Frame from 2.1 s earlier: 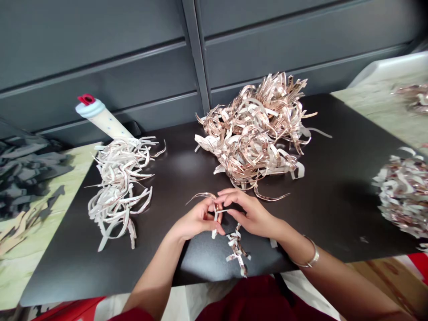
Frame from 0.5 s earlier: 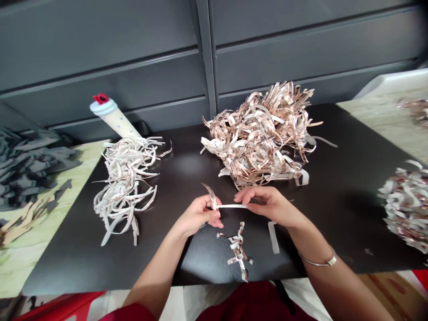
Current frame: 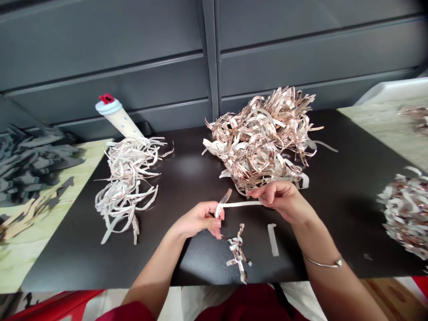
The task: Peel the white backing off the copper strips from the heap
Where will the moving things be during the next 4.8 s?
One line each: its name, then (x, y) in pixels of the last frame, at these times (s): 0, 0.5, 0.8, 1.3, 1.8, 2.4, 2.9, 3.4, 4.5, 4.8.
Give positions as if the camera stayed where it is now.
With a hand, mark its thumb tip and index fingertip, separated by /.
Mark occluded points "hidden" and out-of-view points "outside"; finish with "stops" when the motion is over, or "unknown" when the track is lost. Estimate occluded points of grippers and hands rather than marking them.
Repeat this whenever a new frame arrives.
copper strip with white backing: (221, 206) (218, 202) (224, 205) (223, 209) (226, 213) (220, 206) (220, 205) (203, 207) (164, 187) (166, 203)
left hand: (226, 225)/(221, 220) (221, 214)/(226, 209) (224, 218)/(230, 220) (236, 221)/(226, 210) (234, 227)/(227, 212) (232, 212)/(225, 210) (226, 205)/(223, 212) (214, 205)/(220, 203) (165, 183)/(165, 176) (199, 190)/(203, 190)
right hand: (260, 202)/(269, 203) (273, 188)/(267, 185) (222, 213)/(225, 214) (223, 217)/(229, 220) (232, 209)/(231, 205) (231, 215)/(221, 207) (240, 211)/(229, 199) (261, 205)/(252, 192) (235, 221)/(228, 215) (254, 196)/(253, 200)

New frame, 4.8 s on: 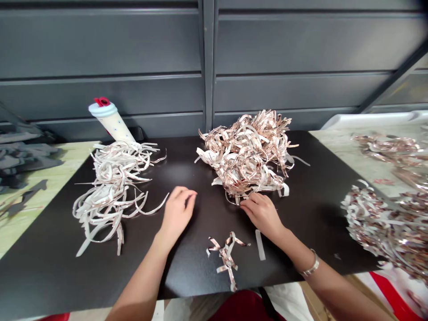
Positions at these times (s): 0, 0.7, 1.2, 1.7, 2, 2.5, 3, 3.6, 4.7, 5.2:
copper strip with white backing: (235, 202) (196, 203) (188, 215) (214, 249) (215, 250) (214, 245) (206, 242) (198, 199) (226, 191) (226, 193)
left hand: (193, 195)/(197, 196) (186, 189)/(186, 199) (221, 212)/(220, 221) (220, 216)/(221, 226) (221, 218)/(221, 229) (219, 214)/(220, 225) (221, 215)/(222, 228) (222, 215)/(219, 226) (213, 219)/(213, 230) (222, 223)/(218, 230)
right hand: (244, 203)/(243, 207) (218, 210)/(216, 207) (226, 213)/(221, 210) (223, 213)/(219, 217) (223, 214)/(224, 225) (224, 212)/(220, 215) (229, 214)/(229, 220) (223, 216)/(225, 222) (230, 211)/(224, 214) (229, 212)/(228, 220)

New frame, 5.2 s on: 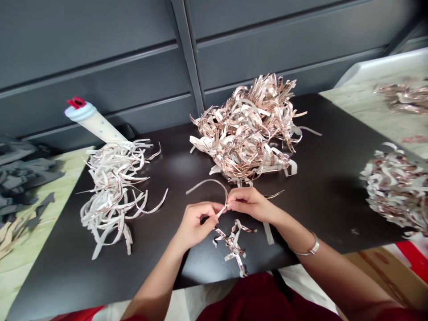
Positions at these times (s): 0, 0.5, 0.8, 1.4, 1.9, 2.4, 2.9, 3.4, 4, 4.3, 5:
copper strip with white backing: (221, 185) (209, 198) (211, 202) (208, 204) (207, 204) (215, 209) (215, 207) (213, 205) (211, 205) (210, 204) (202, 209)
left hand: (221, 217)/(218, 224) (226, 224)/(219, 204) (222, 223)/(217, 207) (222, 217)/(212, 197) (211, 219)/(212, 200) (221, 215)/(220, 225) (217, 218)/(220, 219) (218, 214)/(218, 215) (213, 209)/(220, 203) (212, 208)/(220, 210) (208, 209)/(213, 214)
right hand: (227, 205)/(228, 212) (223, 214)/(221, 215) (227, 207)/(221, 204) (226, 211)/(214, 204) (238, 198)/(234, 192) (268, 184)/(262, 185) (212, 216)/(220, 216) (230, 198)/(231, 199) (223, 212)/(212, 203) (232, 210)/(212, 202) (244, 205)/(239, 195)

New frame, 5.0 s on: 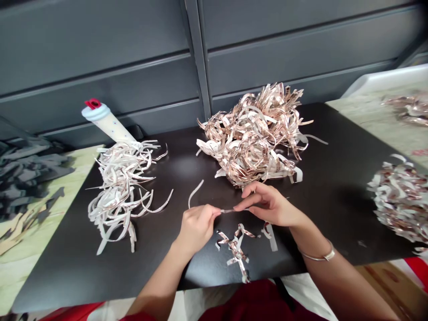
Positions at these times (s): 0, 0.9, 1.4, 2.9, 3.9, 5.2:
copper strip with white backing: (207, 210) (141, 186) (135, 188) hidden hidden hidden
copper strip with white backing: (270, 204) (270, 204) (270, 204) (204, 213) (205, 232) (222, 248)
left hand: (214, 211)/(218, 215) (153, 186)/(156, 188) (146, 191)/(145, 187) (205, 201)/(206, 212) (225, 213)/(227, 214) (228, 213)/(231, 222)
right hand: (249, 209)/(245, 198) (226, 265)/(213, 250) (241, 256)/(227, 236) (223, 230)/(222, 227) (229, 207)/(223, 206) (231, 208)/(228, 217)

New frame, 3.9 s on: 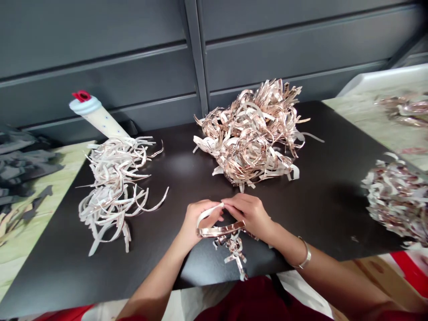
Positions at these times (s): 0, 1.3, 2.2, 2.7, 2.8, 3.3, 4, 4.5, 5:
copper strip with white backing: (203, 231) (219, 247) (225, 244) (210, 242) (208, 243) (208, 189) (229, 190) (223, 186) (216, 200)
left hand: (223, 211)/(225, 212) (225, 211)/(228, 221) (226, 213)/(229, 222) (219, 210)/(224, 217) (221, 212)/(225, 219) (230, 213)/(222, 224) (218, 210)/(221, 221) (222, 215)/(226, 224) (231, 230)/(226, 200)
right hand: (227, 205)/(220, 204) (228, 206)/(226, 215) (230, 206)/(233, 217) (227, 204)/(228, 203) (226, 204)/(228, 208) (224, 215)/(226, 216) (237, 201)/(230, 207) (225, 208)/(230, 214) (223, 222)/(225, 221)

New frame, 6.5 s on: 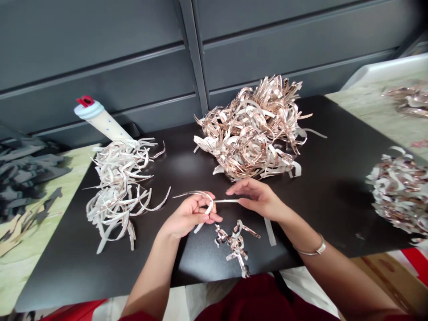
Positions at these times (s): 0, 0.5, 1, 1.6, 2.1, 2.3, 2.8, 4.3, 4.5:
copper strip with white backing: (211, 202) (209, 202) (210, 195) (212, 200) (214, 205) (218, 208) (218, 208) (210, 216) (212, 221)
left hand: (213, 220)/(214, 201) (221, 208)/(216, 206) (217, 212)/(216, 213) (220, 215)/(223, 210) (223, 222)/(226, 219) (226, 220)/(223, 231) (225, 213)/(221, 210) (207, 216)/(213, 221) (209, 221)/(216, 224)
right hand: (238, 201)/(234, 192) (240, 202)/(239, 197) (259, 186)/(266, 186) (268, 179)/(254, 184) (236, 204)/(228, 198) (219, 218)/(219, 209) (219, 210)/(225, 215) (236, 205)/(234, 193) (232, 204)/(232, 193)

